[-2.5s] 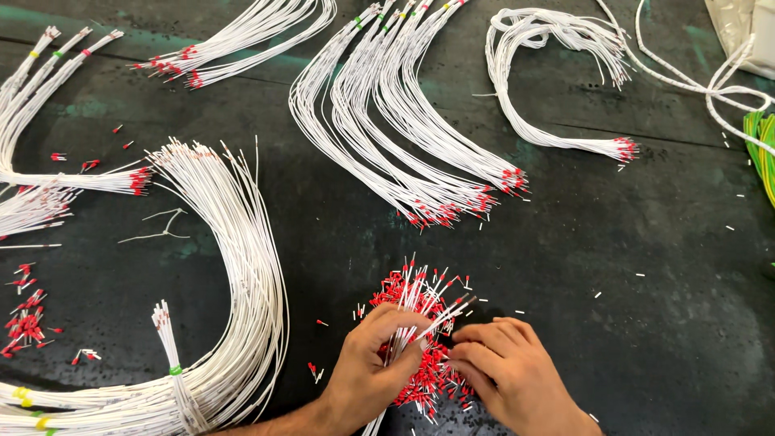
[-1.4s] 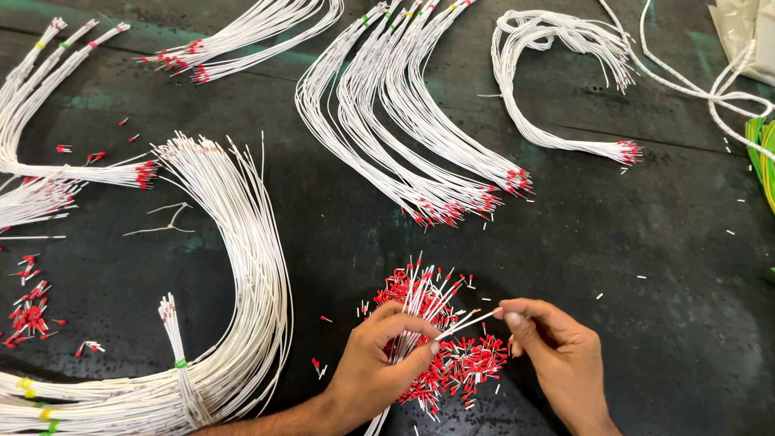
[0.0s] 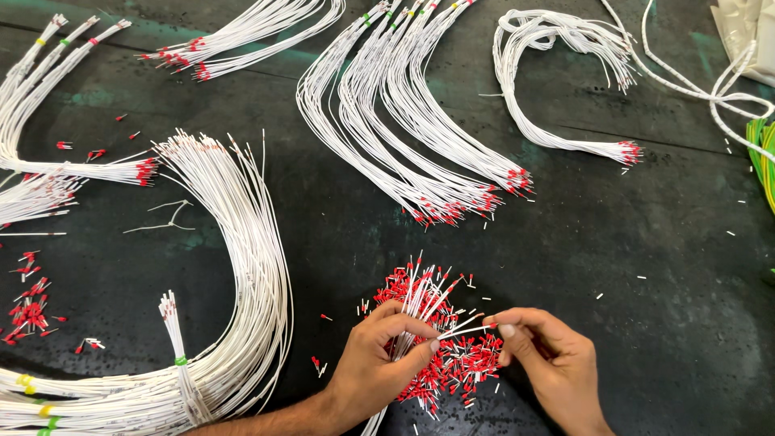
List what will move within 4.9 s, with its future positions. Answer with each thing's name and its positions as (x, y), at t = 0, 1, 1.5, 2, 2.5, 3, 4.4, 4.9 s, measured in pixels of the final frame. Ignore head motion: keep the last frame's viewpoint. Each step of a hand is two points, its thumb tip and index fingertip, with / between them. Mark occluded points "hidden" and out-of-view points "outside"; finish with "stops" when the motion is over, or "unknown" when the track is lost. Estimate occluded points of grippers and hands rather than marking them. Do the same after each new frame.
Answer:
white wire bundle with green tape and red ferrules: (403, 344) (403, 343) (404, 338) (441, 275) (428, 307) (399, 348) stops
left hand: (433, 348)/(434, 340) (429, 346)/(427, 341) (436, 347)/(432, 337) (426, 312)/(437, 299) (439, 345)/(438, 336) (430, 358)/(426, 352) stops
right hand: (510, 328)/(498, 317) (466, 364)/(451, 340) (486, 344)/(491, 332) unknown

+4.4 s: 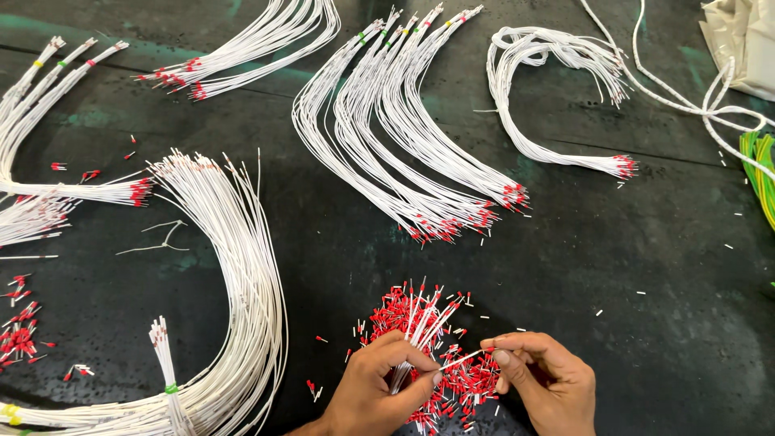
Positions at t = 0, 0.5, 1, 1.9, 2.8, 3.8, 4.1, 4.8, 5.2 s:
small red ferrule: (488, 349) (488, 348) (476, 360) hidden hidden hidden hidden hidden hidden
left hand: (432, 381)/(429, 377) (432, 382)/(430, 378) (430, 380)/(429, 375) (426, 371)/(420, 361) (427, 372)/(406, 371) (427, 372)/(407, 373) (427, 371)/(408, 370) stops
right hand: (502, 355)/(498, 343) (500, 354)/(495, 343) (491, 364)/(484, 356) (440, 419)/(439, 371) (447, 392)/(450, 377) (447, 393)/(448, 380) (448, 393)/(449, 378) (451, 381)/(456, 358) (451, 384)/(455, 370)

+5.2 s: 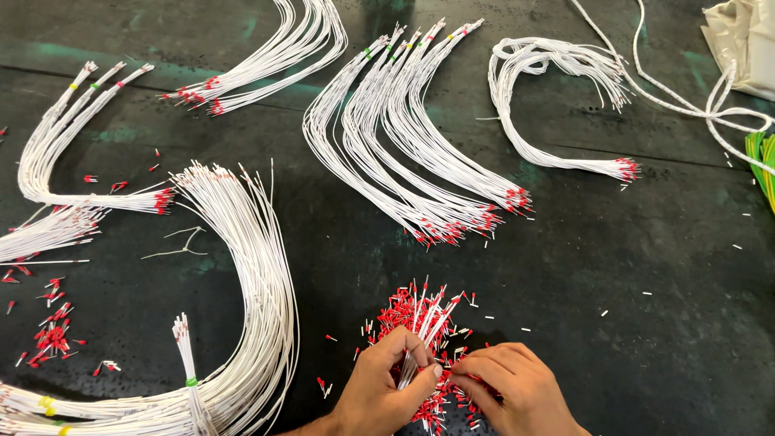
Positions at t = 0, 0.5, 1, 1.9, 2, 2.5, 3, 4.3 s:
white wire bundle with green tape and red ferrules: (409, 367) (414, 369) (413, 369) (413, 367) (413, 367) (413, 367) (418, 365) (496, 400)
left hand: (434, 371)/(420, 369) (435, 378)/(434, 368) (432, 378)/(433, 367) (429, 376)/(431, 367) (428, 377)/(431, 368) (429, 377)/(431, 368) (426, 377)/(435, 372) (386, 394)/(404, 346)
right hand: (458, 385)/(461, 371) (443, 412)/(446, 374) (456, 388)/(457, 372) (467, 378)/(466, 362) (466, 375)/(466, 356) (472, 370)/(467, 352) (469, 367)/(469, 348) (719, 364)/(672, 354)

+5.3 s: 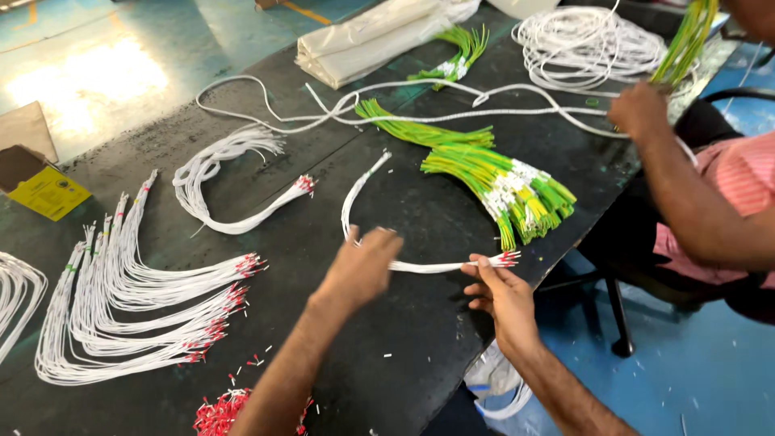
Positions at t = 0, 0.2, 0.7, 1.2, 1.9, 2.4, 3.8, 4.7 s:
white wire bundle with green tape and red ferrules: (363, 251) (357, 254) (356, 259) (353, 259) (352, 263) (298, 270) stops
left hand: (386, 264)/(397, 240) (425, 295)/(436, 259) (426, 293)/(430, 283) (427, 299)/(434, 281) (443, 301)/(432, 284) (403, 362)/(398, 334) outside outside
right hand: (484, 263)/(472, 259) (476, 273)/(463, 267) (445, 330)/(443, 311) (533, 268)/(498, 245) (548, 274)/(513, 258) (466, 350)/(467, 331) (349, 365)/(337, 361) (331, 372)/(324, 367)

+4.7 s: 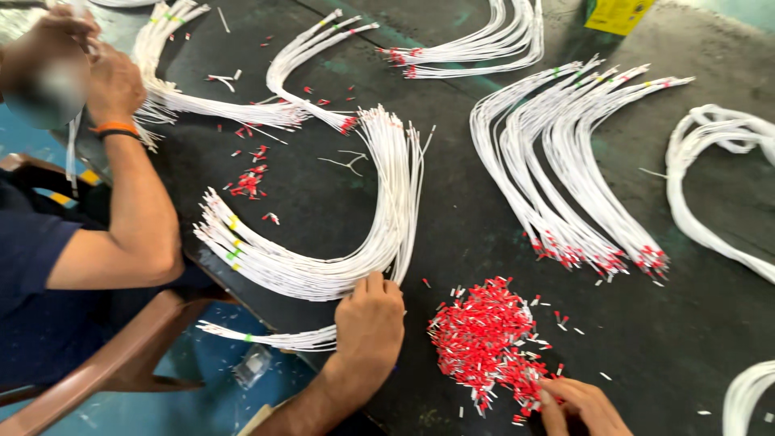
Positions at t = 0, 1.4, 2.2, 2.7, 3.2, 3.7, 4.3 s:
white wire bundle with green tape and bare ends: (381, 303) (412, 328) (440, 343) (441, 362) (410, 352) (394, 365) (419, 398)
left hand: (402, 303)/(390, 298) (437, 311)/(434, 325) (445, 352)/(442, 361) (415, 385)/(414, 365) (381, 354)/(389, 335) (520, 380)/(509, 390) (502, 414)/(483, 433)
right hand: (543, 390)/(549, 383) (542, 387)/(544, 379) (465, 249)/(450, 252) (552, 332)/(530, 332) (483, 349)/(462, 343) (449, 379)/(450, 372) outside/(552, 330)

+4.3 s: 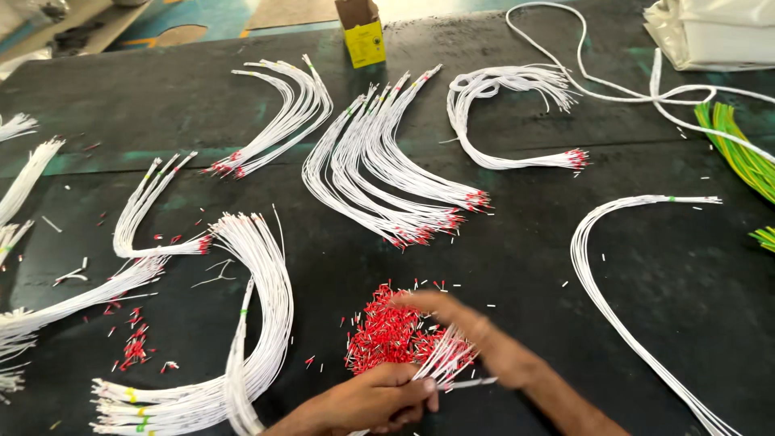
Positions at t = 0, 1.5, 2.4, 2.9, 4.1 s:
white wire bundle with green tape and bare ends: (363, 424) (391, 360) (390, 358) (393, 354) (405, 371)
left hand: (432, 388)/(430, 414) (417, 327)/(430, 341) (428, 336)/(420, 346) (414, 323)/(430, 330) (430, 348)/(442, 355)
right hand: (489, 320)/(412, 301) (440, 321)/(433, 305) (452, 330)/(453, 321) (448, 331)/(444, 318) (448, 334)/(437, 314)

